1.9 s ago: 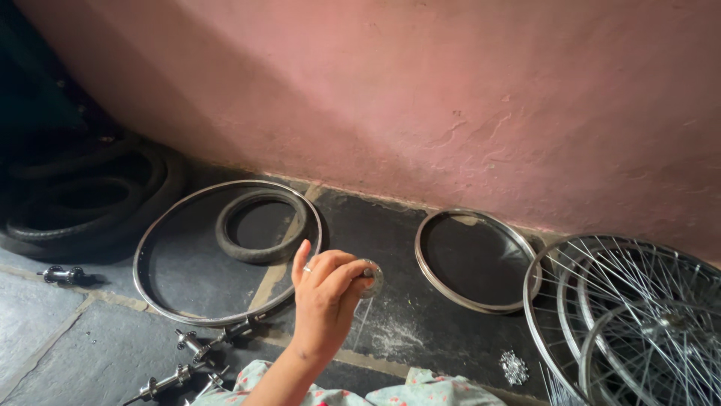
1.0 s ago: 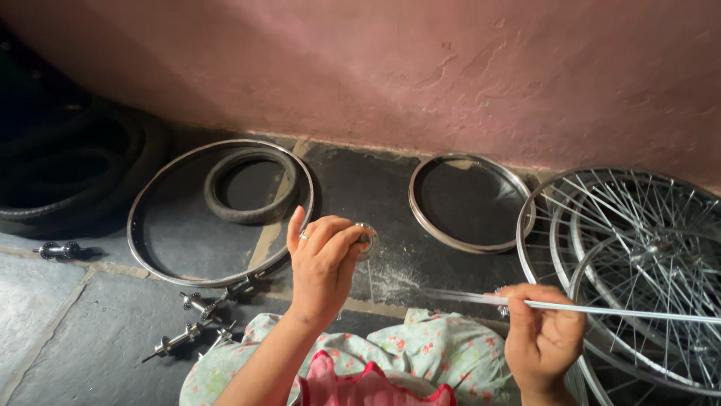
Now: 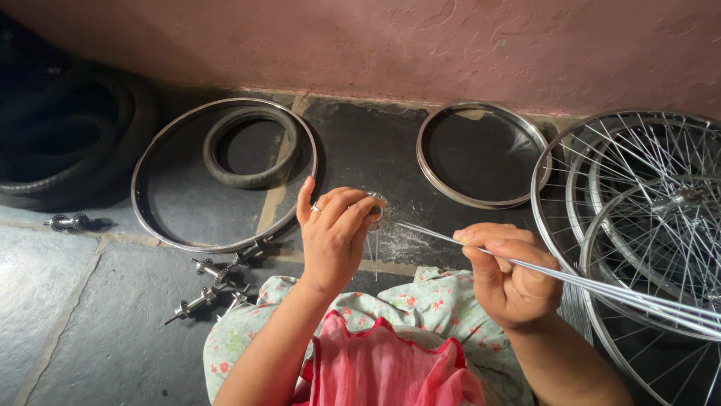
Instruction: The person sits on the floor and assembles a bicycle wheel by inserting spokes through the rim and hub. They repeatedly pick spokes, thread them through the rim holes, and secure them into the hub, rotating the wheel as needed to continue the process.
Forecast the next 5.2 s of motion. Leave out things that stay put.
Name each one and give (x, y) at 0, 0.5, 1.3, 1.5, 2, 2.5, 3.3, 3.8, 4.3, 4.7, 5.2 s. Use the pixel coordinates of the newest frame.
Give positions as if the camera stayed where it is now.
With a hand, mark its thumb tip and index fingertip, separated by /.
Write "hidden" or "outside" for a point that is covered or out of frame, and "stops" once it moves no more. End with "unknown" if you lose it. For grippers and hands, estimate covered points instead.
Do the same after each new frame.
silver bicycle wheel hub: (374, 209) (382, 211) (375, 211) (377, 211) (382, 218) (379, 215) (387, 223) (381, 218) (382, 222) (384, 221) (379, 212)
bunch of thin steel spokes: (546, 272) (438, 155) (551, 223) (552, 225) (384, 163) (552, 187) (376, 263) (377, 258) (386, 254) (381, 261) (408, 212)
left hand: (375, 212)/(377, 203) (379, 213)/(382, 204) (370, 213)/(377, 204) (373, 213)/(379, 204) (376, 218)/(382, 206) (370, 213)/(383, 207) (377, 222)/(389, 211) (370, 218)/(387, 209) (376, 221)/(387, 210) (388, 219)/(387, 207) (387, 213)/(379, 206)
right hand: (469, 249)/(494, 241) (409, 212)/(416, 196) (469, 216)/(487, 208) (457, 219)/(475, 210) (398, 218)/(398, 202) (471, 191)/(482, 177) (405, 211)/(409, 195) (453, 222)/(455, 201) (408, 238)/(411, 233) (396, 247)/(400, 238) (429, 211)/(430, 207)

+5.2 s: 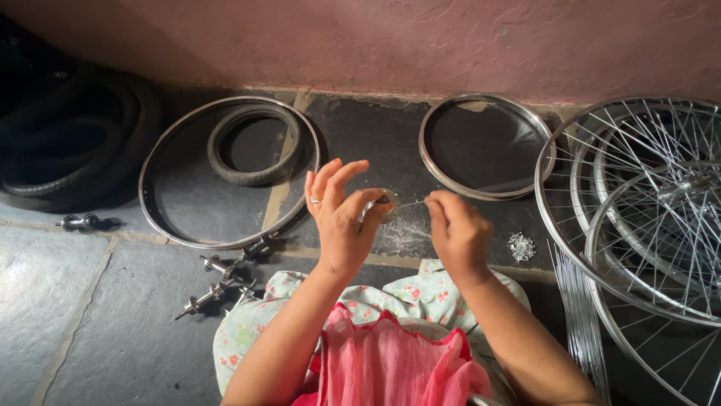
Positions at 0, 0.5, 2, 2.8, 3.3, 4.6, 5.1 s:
silver bicycle wheel hub: (381, 204) (397, 217) (464, 288) (456, 299) (457, 308) (479, 234) (479, 239)
large silver bicycle rim: (230, 171) (230, 171) (232, 175) (255, 110) (332, 129) (399, 176) (382, 166)
bunch of thin steel spokes: (410, 204) (479, 186) (439, 287) (441, 285) (441, 292) (461, 254) (457, 258)
left hand: (389, 205)/(381, 198) (409, 219)/(398, 214) (208, 214)/(217, 229) (289, 168)/(251, 156) (359, 239)/(337, 218) (401, 256)/(380, 177) (381, 267)/(345, 222)
right hand: (431, 203)/(432, 199) (444, 196)/(456, 190) (489, 280)/(494, 255) (474, 293)/(475, 267) (477, 300)/(479, 276) (496, 205)/(507, 181) (489, 211)/(494, 187)

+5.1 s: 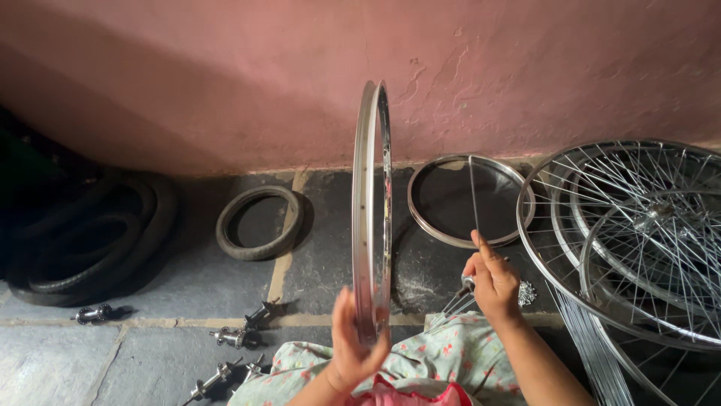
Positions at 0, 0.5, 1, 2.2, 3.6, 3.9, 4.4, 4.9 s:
silver bicycle wheel hub: (471, 283) (468, 286) (462, 286) (464, 291) (456, 284) hidden hidden hidden
large silver bicycle rim: (372, 226) (376, 225) (378, 225) (372, 226) (383, 236) (378, 233) (376, 232) (385, 224)
left hand: (383, 321)/(343, 280) (383, 269)/(373, 210) (384, 329)/(377, 280) (383, 314)/(336, 261) (392, 367)/(392, 325) (403, 347)/(349, 280) (387, 249)/(354, 187) (391, 322)/(362, 268)
right hand: (475, 256)/(474, 233) (468, 261)/(466, 238) (463, 259)/(454, 235) (466, 262)/(462, 238) (458, 257)/(450, 236) (461, 261)/(454, 240) (467, 260)/(459, 239) (456, 261)/(447, 239)

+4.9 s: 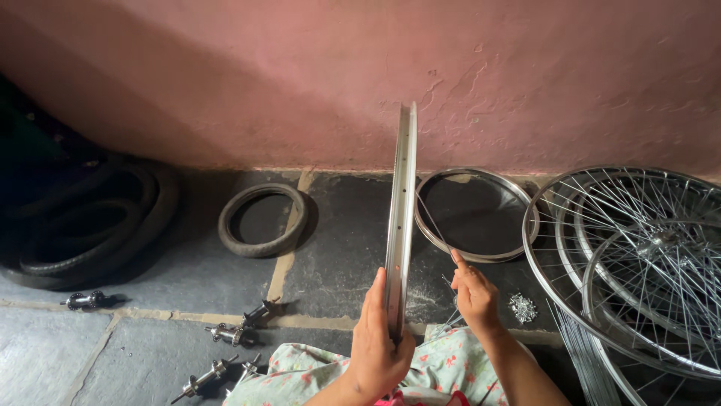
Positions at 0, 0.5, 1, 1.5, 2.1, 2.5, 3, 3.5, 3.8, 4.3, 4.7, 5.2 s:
silver bicycle wheel hub: hidden hidden hidden (410, 277) (397, 291) (390, 295) (392, 286) (395, 279) (396, 280) (398, 287) (404, 293) (405, 298)
large silver bicycle rim: (400, 231) (404, 234) (396, 233) (384, 248) (386, 248) (382, 249) (382, 245) (384, 240) (384, 241) (387, 238) (390, 238) (394, 237)
bunch of thin steel spokes: (453, 317) (449, 319) (437, 319) (414, 325) (401, 324) (399, 328) (397, 314) (404, 306) (408, 304) (408, 310) (401, 317) (404, 318)
small silver spoke nipple: hidden hidden hidden hidden hidden hidden hidden hidden (523, 317) (537, 324) (487, 223) (392, 188)
left hand: (398, 331)/(375, 274) (400, 339)/(377, 284) (398, 336)/(370, 284) (402, 230)/(384, 192) (399, 240)/(400, 233) (391, 244)/(390, 241) (386, 240)/(380, 240) (390, 235)/(386, 234) (392, 236)/(388, 235) (396, 242)/(393, 242) (406, 247)/(398, 249) (410, 251)/(403, 250)
right hand: (463, 273)/(456, 251) (456, 276)/(448, 255) (444, 274)/(436, 251) (419, 265)/(410, 242) (390, 259)/(392, 232) (460, 312)/(459, 286) (510, 329)/(537, 297) (505, 305)/(511, 299) (512, 309)/(516, 305) (528, 298)/(527, 295) (489, 226)/(486, 221) (396, 192)/(394, 186)

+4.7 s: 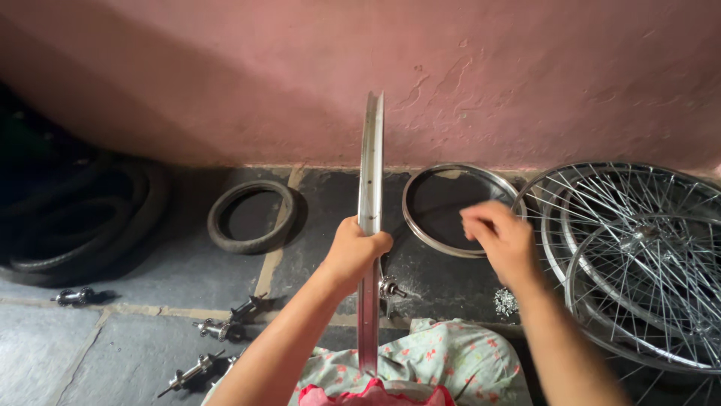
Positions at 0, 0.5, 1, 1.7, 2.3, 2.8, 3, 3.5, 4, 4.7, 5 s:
silver bicycle wheel hub: (383, 286) (383, 291) (386, 293) (386, 294) (384, 294) (385, 288) (389, 275) (381, 265) (369, 266) (376, 238) (384, 248)
large silver bicycle rim: (370, 232) (373, 231) (377, 231) (377, 229) (375, 226) (369, 219) (371, 217) (370, 209) (369, 207) (370, 195) (370, 192)
bunch of thin steel spokes: (380, 310) (382, 311) (386, 318) (385, 319) (387, 318) (387, 320) (394, 306) (378, 299) (336, 316) (368, 286) (359, 307)
small silver spoke nipple: (464, 217) (360, 180) (368, 181) (366, 180) (360, 192) (354, 193) (353, 195) (368, 180) (363, 190) (355, 203) hidden
left hand: (385, 241)/(378, 243) (389, 245)/(381, 244) (395, 248)/(385, 248) (393, 251)/(384, 252) (391, 253)/(382, 255) (386, 254)/(384, 255) (388, 250)/(399, 247) (389, 238)/(397, 238) (375, 231)/(383, 231) (366, 291)/(352, 256) (365, 276)/(364, 251)
right hand: (465, 220)/(463, 215) (364, 185)/(363, 179) (358, 191)/(391, 181) (362, 194)/(370, 183) (365, 201)/(374, 194) (400, 227)/(401, 206) (411, 262)/(412, 251) (376, 263)/(381, 264) (351, 267)/(349, 267) (380, 228)/(377, 221) (377, 245)/(377, 235)

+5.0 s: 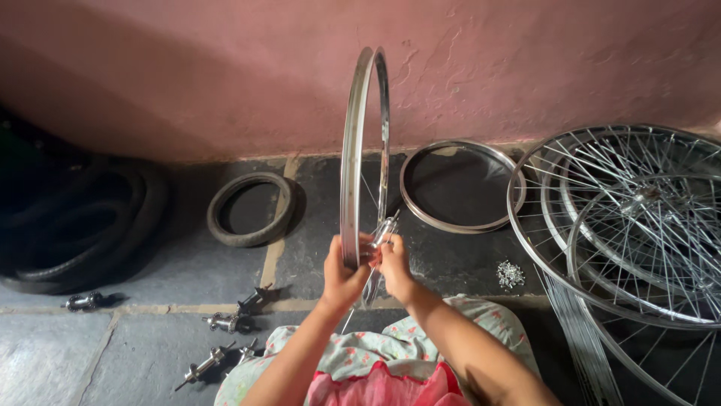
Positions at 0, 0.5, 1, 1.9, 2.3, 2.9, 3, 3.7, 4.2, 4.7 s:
silver bicycle wheel hub: (384, 231) (366, 216) (370, 219) (379, 226) (384, 222) (384, 229) (384, 229) (398, 210) (400, 223) (402, 226)
large silver bicycle rim: (365, 176) (359, 224) (356, 226) (376, 219) (374, 219) (375, 220) (374, 220) (380, 208) (387, 216) (385, 215)
bunch of thin steel spokes: (363, 291) (348, 284) (368, 283) (400, 281) (407, 296) (410, 307) (409, 308) (400, 229) hidden hidden
small silver spoke nipple: hidden hidden hidden (370, 111) (368, 109) (369, 110) (370, 109) (379, 111) (390, 114) (388, 112)
left hand: (366, 260)/(364, 236) (364, 171)/(350, 143) (366, 224)/(348, 171) (391, 280)/(382, 226) (387, 273)/(377, 221) (388, 278)/(378, 226) (389, 276)/(378, 223) (396, 279)/(383, 234) (395, 279)/(381, 250) (399, 268)/(382, 249)
right hand: (377, 228)/(375, 218) (350, 251)/(348, 248) (362, 251)/(356, 250) (405, 304)/(400, 306) (411, 298)/(407, 297) (406, 307)/(398, 306) (406, 308)/(398, 308) (402, 239)/(400, 231) (392, 215)/(384, 217) (398, 222)/(387, 229)

